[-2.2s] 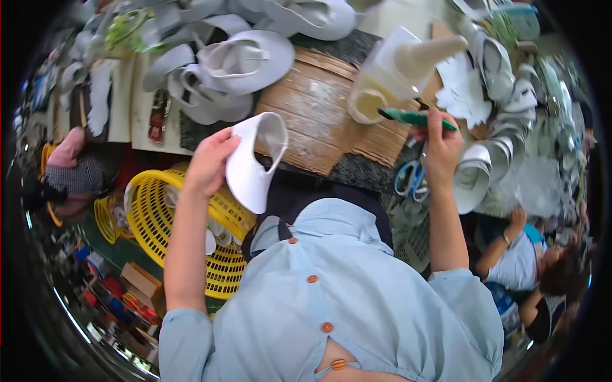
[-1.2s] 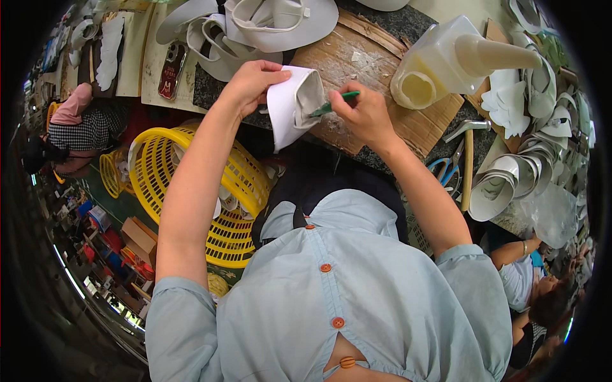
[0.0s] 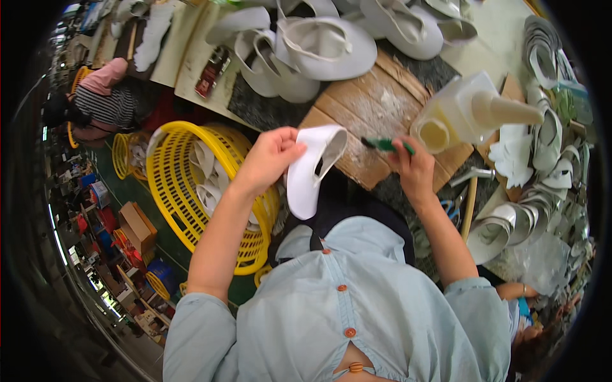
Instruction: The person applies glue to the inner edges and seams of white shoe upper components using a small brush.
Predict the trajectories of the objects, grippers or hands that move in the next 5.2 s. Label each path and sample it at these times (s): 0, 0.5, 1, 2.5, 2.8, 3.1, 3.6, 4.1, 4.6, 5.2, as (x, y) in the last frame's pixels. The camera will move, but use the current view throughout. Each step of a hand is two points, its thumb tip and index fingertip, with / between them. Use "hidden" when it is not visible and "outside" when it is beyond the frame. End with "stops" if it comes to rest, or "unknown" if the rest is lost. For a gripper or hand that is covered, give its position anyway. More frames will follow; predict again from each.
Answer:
green glue brush: (385, 144) (382, 148) (383, 152) (447, 141) (454, 156) (453, 163) (360, 163) (371, 148) (349, 145) (297, 148)
white shoe upper: (313, 167) (309, 121) (316, 128) (308, 113) (269, 73) (333, 101) (339, 114) (325, 108) (287, 118) (240, 128)
left hand: (302, 145)/(306, 141) (330, 142)/(319, 129) (293, 139)/(284, 137) (265, 106)/(265, 97) (223, 91)/(224, 77) (290, 112)/(289, 99) (297, 124)/(297, 109) (278, 126)/(281, 112) (255, 141)/(254, 128) (236, 151)/(234, 143)
right hand: (396, 137)/(396, 134) (390, 147)/(389, 143) (392, 151)/(393, 151) (477, 149)/(459, 139) (468, 161)/(464, 154) (475, 165)/(463, 160) (372, 180)/(372, 164) (400, 149)/(387, 136) (364, 149)/(354, 137) (316, 148)/(309, 141)

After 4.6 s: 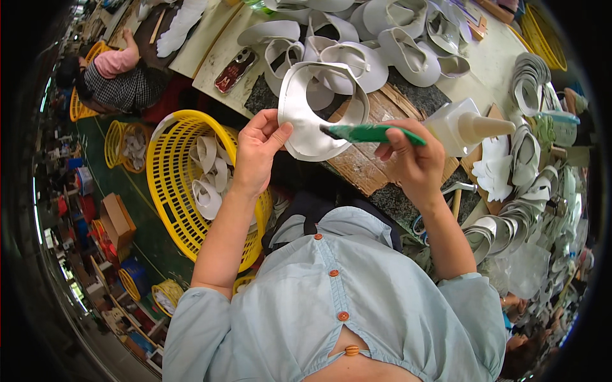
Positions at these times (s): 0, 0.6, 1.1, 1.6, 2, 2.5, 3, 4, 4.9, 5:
green glue brush: (371, 134) (327, 135) (308, 117) (321, 120) (342, 118) (412, 140) (440, 166) (410, 98) (434, 132) (425, 148)
white shoe upper: (320, 111) (274, 115) (190, 168) (213, 151) (192, 147) hidden hidden hidden hidden hidden
white shoe upper: (354, 63) (354, 63) (354, 63) (354, 63) (354, 63) (354, 86) (340, 83) (381, 94) (399, 126) (397, 118)
left hand: (290, 124)/(290, 114) (264, 135)/(263, 128) (192, 179)/(189, 178) (230, 162)/(228, 162) (201, 130)/(194, 132) (362, 72)/(354, 61) (329, 86)/(321, 77) (347, 78)/(354, 76) (380, 142)/(392, 102) (377, 136)/(386, 95)
right hand: (383, 136)/(375, 129) (345, 134)/(339, 129) (317, 103)/(316, 104) (327, 109)/(329, 111) (353, 113)/(353, 114) (426, 145)/(420, 143) (449, 175)/(447, 173) (417, 130)/(423, 107) (441, 155)/(443, 138) (433, 172)/(438, 153)

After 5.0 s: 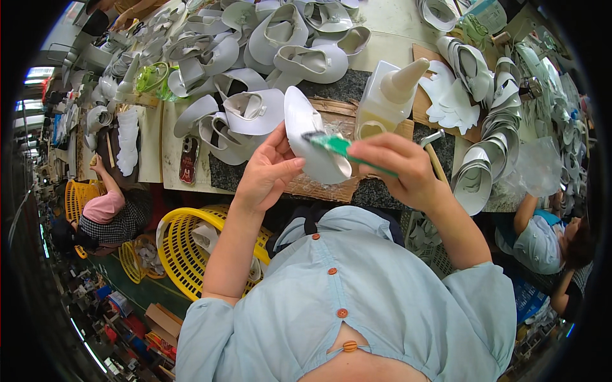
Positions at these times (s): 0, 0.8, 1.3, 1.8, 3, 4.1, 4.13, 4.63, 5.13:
green glue brush: (344, 150) (363, 150) (360, 140) (394, 137) (352, 104) (390, 136) (385, 139) (414, 134) (448, 156)
white shoe upper: (314, 137) (310, 133) (314, 123) (296, 136) (302, 109) (304, 111) (304, 109) (310, 120) (359, 122)
left hand: (305, 163)/(299, 119) (280, 131)/(291, 108) (275, 122)/(292, 100) (284, 154)/(279, 119) (297, 127)/(278, 80) (257, 112)/(268, 96) (256, 112)/(267, 96) (259, 112)/(271, 93) (304, 90)/(319, 81)
right hand: (366, 164)/(356, 147) (378, 170)/(375, 149) (371, 156)/(371, 146) (402, 138)/(400, 138) (356, 105)/(360, 103) (397, 132)/(394, 134) (397, 133)/(394, 135) (429, 130)/(422, 131) (454, 154)/(450, 149)

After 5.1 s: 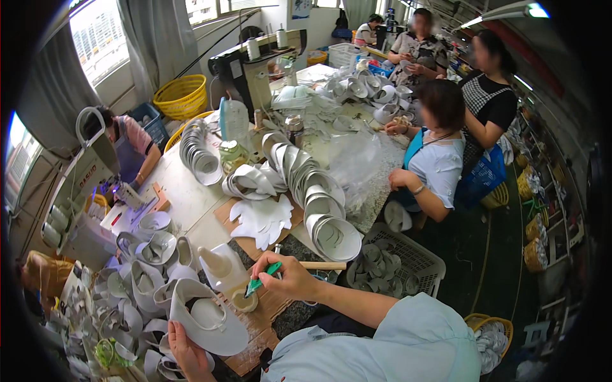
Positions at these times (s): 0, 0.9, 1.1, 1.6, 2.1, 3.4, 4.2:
green glue brush: (260, 280) (302, 253) (314, 246) (329, 240) (330, 236) (309, 247) (274, 285)
white shoe upper: (207, 316) (228, 291) (236, 282) (242, 263) (253, 254) (235, 279) (196, 339)
left hand: (173, 322)/(176, 310) (213, 301)/(193, 285) (204, 282)/(198, 277) (216, 257)/(206, 255) (231, 246)/(227, 246) (214, 280)/(212, 281) (170, 342)/(173, 338)
right hand: (260, 276)/(259, 274) (302, 250)/(302, 251) (314, 243)/(312, 242) (328, 235)/(326, 235) (330, 231)/(328, 231) (307, 245)/(306, 244) (277, 277)/(276, 276)

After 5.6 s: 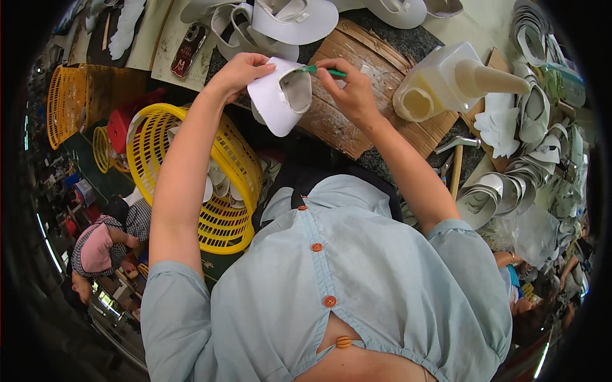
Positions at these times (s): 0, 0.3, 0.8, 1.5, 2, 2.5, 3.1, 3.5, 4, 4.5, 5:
green glue brush: (320, 71) (330, 82) (343, 97) (385, 93) (394, 93) (388, 96) (321, 76) (327, 86) (337, 118) (433, 121) (429, 141)
white shoe upper: (281, 95) (280, 105) (287, 122) (305, 106) (307, 109) (291, 80) (301, 92) (307, 99) (309, 101) (280, 103) (234, 85)
left hand: (274, 67)/(274, 71) (275, 80)/(277, 79) (277, 104)/(275, 98) (315, 131)/(311, 114) (283, 122)/(273, 122) (276, 104)/(266, 102) (285, 114)/(277, 111) (290, 116)/(282, 112) (288, 126)/(281, 122) (240, 114)/(230, 107) (195, 105)/(190, 97)
right hand: (322, 74)/(325, 72) (323, 82)/(328, 87) (339, 99)/(344, 101) (399, 95)/(393, 90) (411, 96)/(402, 91) (394, 100)/(394, 94) (327, 91)/(325, 78) (331, 90)/(329, 81) (350, 122)/(348, 115) (441, 129)/(442, 123) (450, 139)/(440, 140)

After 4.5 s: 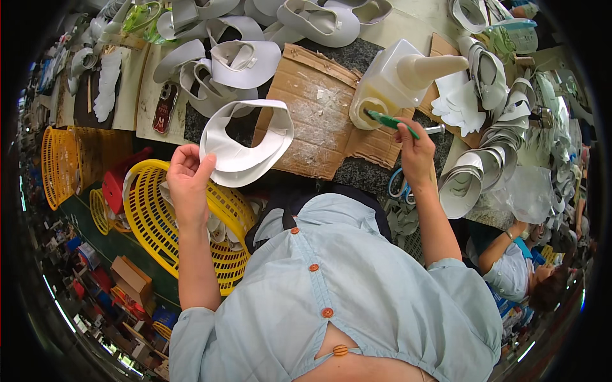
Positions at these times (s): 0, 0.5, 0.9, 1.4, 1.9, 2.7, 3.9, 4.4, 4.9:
green glue brush: (389, 122) (393, 143) (368, 100) (283, 156) (281, 127) (206, 120) (282, 109) (335, 109) (241, 112)
white shoe upper: (246, 141) (208, 134) (236, 119) (256, 115) (238, 101) (163, 191) hidden hidden hidden
white shoe upper: (245, 63) (245, 63) (245, 63) (245, 63) (245, 63) (245, 63) (245, 63) (208, 52) (126, 47)
left hand: (214, 156)/(206, 152) (177, 156)/(172, 149) (199, 149)/(189, 128) (219, 150)/(218, 118) (214, 143)/(206, 112) (170, 214)/(159, 205) (200, 67)/(202, 56) (196, 44)/(201, 28) (131, 51)/(135, 44)
right hand: (399, 127)/(398, 121) (412, 134)/(403, 139) (400, 102)/(385, 101) (305, 160)/(292, 145) (300, 129)/(295, 120) (208, 112)/(210, 110) (296, 104)/(294, 103) (350, 105)/(346, 104) (230, 108)/(242, 102)

